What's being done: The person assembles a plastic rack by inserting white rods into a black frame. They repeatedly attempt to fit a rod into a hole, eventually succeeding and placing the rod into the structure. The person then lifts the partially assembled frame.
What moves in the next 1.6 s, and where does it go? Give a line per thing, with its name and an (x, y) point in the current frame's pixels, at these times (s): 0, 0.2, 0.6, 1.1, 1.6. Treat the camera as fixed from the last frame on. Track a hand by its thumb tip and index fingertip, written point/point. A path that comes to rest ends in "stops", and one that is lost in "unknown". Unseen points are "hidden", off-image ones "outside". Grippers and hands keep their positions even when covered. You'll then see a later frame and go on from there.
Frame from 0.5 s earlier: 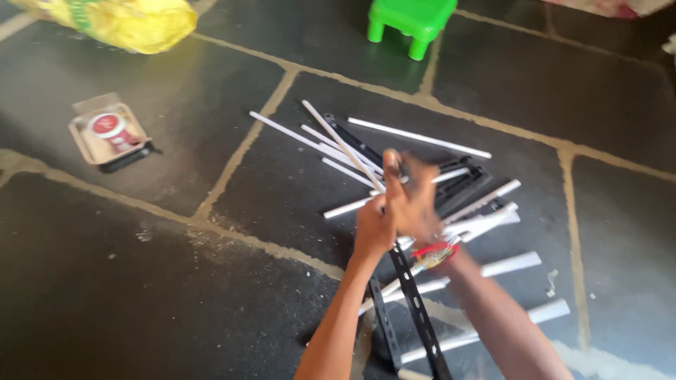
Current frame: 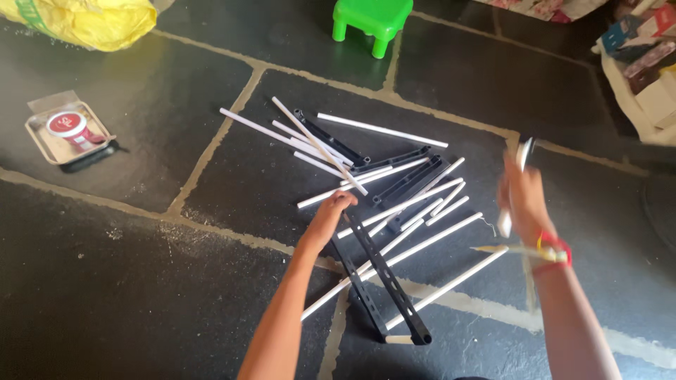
black plastic rack frame with two slotted rails: (380, 280) (377, 292) (375, 316) (374, 341) (365, 334)
black bracket with attached white rods: (522, 164) (518, 195) (504, 249) (535, 311) (506, 270)
left hand: (350, 196)/(354, 202) (346, 212)/(351, 220) (335, 246)/(336, 250) (334, 262)/(334, 263) (333, 259)/(334, 260)
right hand: (511, 155)/(511, 184) (530, 235)/(519, 258) (529, 295)/(523, 293) (569, 333)/(558, 346) (489, 287)/(494, 287)

